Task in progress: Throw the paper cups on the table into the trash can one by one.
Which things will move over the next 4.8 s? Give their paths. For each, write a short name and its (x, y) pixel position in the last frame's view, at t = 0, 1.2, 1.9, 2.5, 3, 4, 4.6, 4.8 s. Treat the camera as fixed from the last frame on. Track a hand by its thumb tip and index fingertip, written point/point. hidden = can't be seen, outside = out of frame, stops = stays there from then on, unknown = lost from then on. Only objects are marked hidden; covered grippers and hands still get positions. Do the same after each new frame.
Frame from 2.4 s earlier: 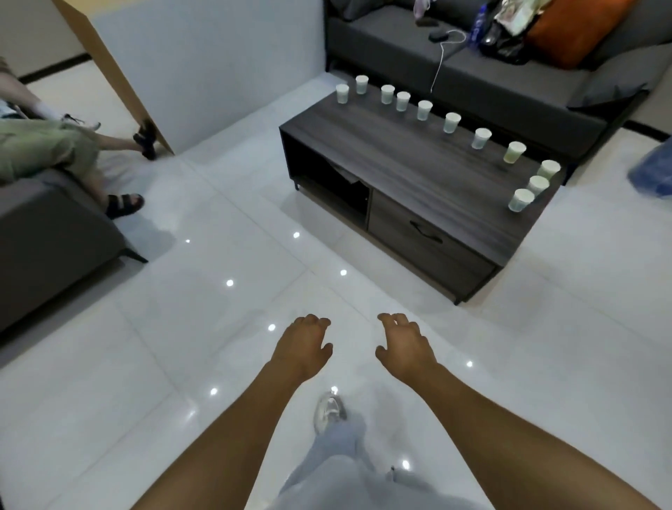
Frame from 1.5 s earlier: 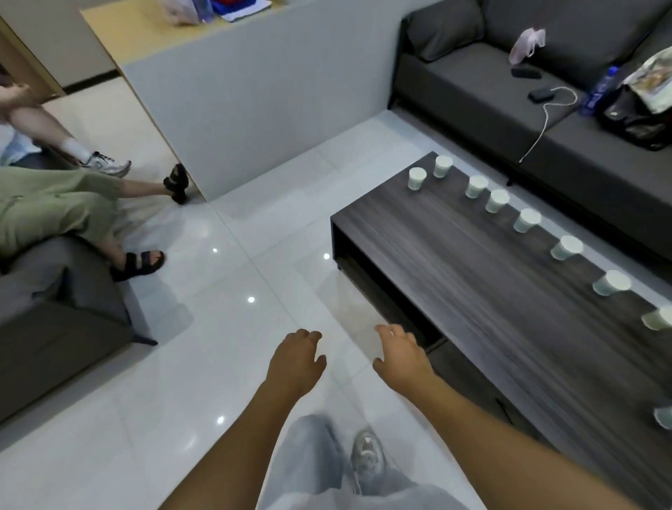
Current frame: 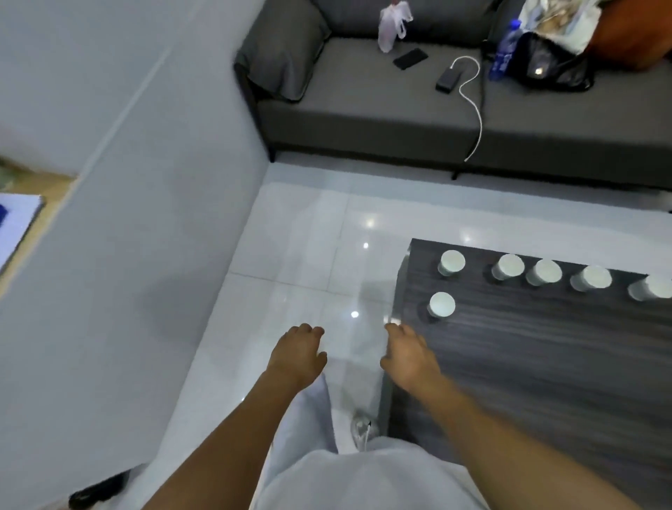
white and blue paper cup: (452, 263) (452, 263) (452, 263) (448, 250) (491, 169) outside outside outside
white and blue paper cup: (441, 306) (441, 306) (442, 301) (437, 283) (487, 208) outside outside outside
left hand: (324, 346)/(320, 330) (443, 236)/(453, 234) (448, 270)/(471, 271) (439, 249)/(459, 258) (482, 167)/(506, 175) outside outside outside
right hand: (387, 356)/(388, 324) (442, 285)/(463, 288) (440, 288)/(462, 305) (435, 271)/(455, 283) (482, 196)/(508, 206) outside outside outside

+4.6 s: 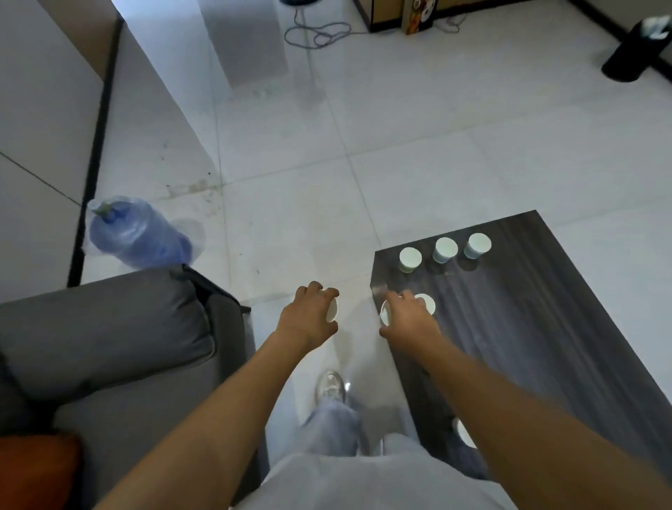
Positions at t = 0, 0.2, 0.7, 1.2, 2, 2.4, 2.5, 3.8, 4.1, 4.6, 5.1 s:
white and blue paper cup: (330, 309) (318, 246) (356, 137) (380, 64) outside outside outside outside outside outside outside
white and blue paper cup: (386, 312) (371, 252) (391, 150) (410, 77) outside outside outside outside outside outside outside
left hand: (332, 317)/(335, 289) (320, 252)/(324, 229) (356, 140)/(362, 126) (379, 64)/(389, 55) outside outside outside outside outside outside outside
right hand: (383, 327)/(387, 295) (368, 262)/(372, 238) (386, 158)/(394, 142) (405, 83)/(417, 73) (482, 3)/outside outside outside outside outside outside outside

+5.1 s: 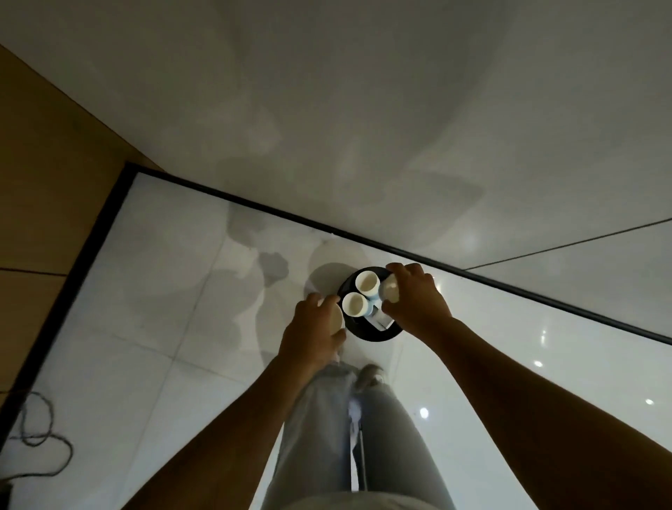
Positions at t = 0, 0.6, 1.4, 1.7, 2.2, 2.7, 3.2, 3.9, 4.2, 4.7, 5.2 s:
white and blue paper cup: (335, 319) (350, 303) (363, 306) (358, 304) stops
white and blue paper cup: (391, 289) (364, 271) (372, 288) stops
left hand: (348, 325)/(337, 292) (357, 305)/(348, 284) (376, 310)/(360, 288) (375, 315)/(362, 288) (375, 325)/(366, 300) (432, 432)/(438, 395) outside outside outside unknown
right hand: (384, 304)/(388, 266) (361, 281)/(357, 256) (376, 297)/(363, 273) (384, 304)/(369, 271) (402, 322)/(408, 291) (475, 462)/(493, 416) outside outside outside unknown

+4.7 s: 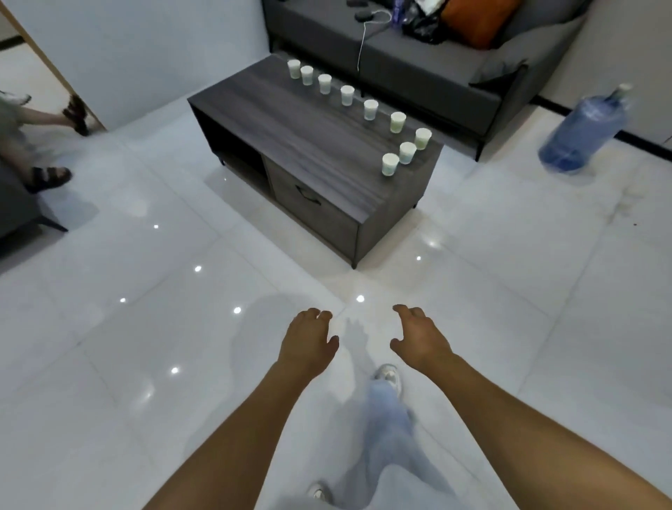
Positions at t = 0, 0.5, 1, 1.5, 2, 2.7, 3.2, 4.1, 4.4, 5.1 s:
white and blue paper cup: (390, 164) (390, 164) (390, 164) (390, 164) (390, 164) (394, 165) (406, 137) hidden hidden hidden
white and blue paper cup: (406, 152) (406, 152) (406, 152) (406, 152) (406, 152) (409, 154) (417, 127) (461, 239) (488, 314) outside
left hand: (336, 330)/(328, 308) (420, 213)/(411, 202) (415, 131)/(410, 128) (416, 104)/(407, 105) (409, 130)/(399, 129) (402, 166)/(394, 158) (411, 134)/(399, 131) (487, 254)/(469, 264) (524, 340)/(507, 358) outside
right hand: (394, 337)/(395, 303) (462, 222)/(458, 203) (451, 136)/(448, 125) (448, 102)/(441, 96) (424, 123)/(413, 121) (412, 155)/(399, 152) (426, 126)/(412, 128) (465, 232)/(447, 250) (491, 305)/(477, 333) outside

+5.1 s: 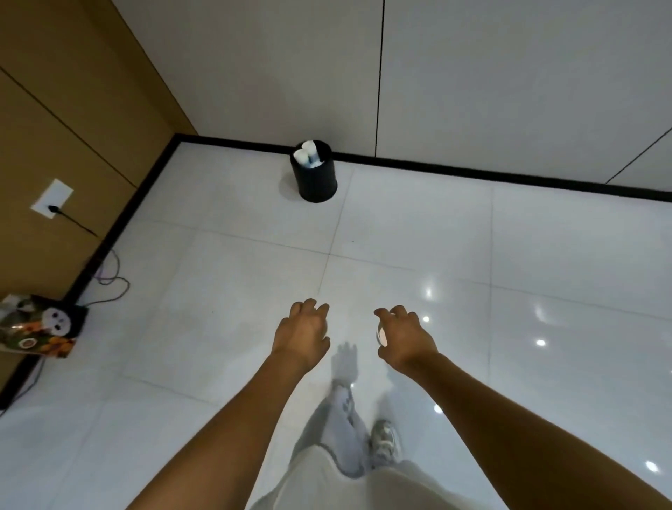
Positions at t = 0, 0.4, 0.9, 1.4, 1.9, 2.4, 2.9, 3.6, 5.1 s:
white and blue paper cup: hidden (294, 209) (279, 129) (281, 92) (276, 96) (294, 133) (304, 152) stops
white and blue paper cup: (382, 333) (337, 211) (316, 133) (311, 84) (299, 91) (305, 128) (310, 147) stops
left hand: (326, 331)/(324, 303) (294, 209)/(295, 190) (282, 128)/(280, 117) (286, 89)/(281, 83) (280, 93)/(275, 90) (297, 132)/(292, 127) (308, 151)/(301, 146) (297, 134)/(293, 128) (328, 208)/(351, 212)
right hand: (386, 344)/(378, 309) (341, 218)/(335, 199) (318, 137)/(312, 122) (311, 88)/(308, 78) (298, 94)/(297, 87) (305, 131)/(302, 124) (312, 150)/(306, 143) (311, 129)/(305, 117) (316, 232)/(345, 240)

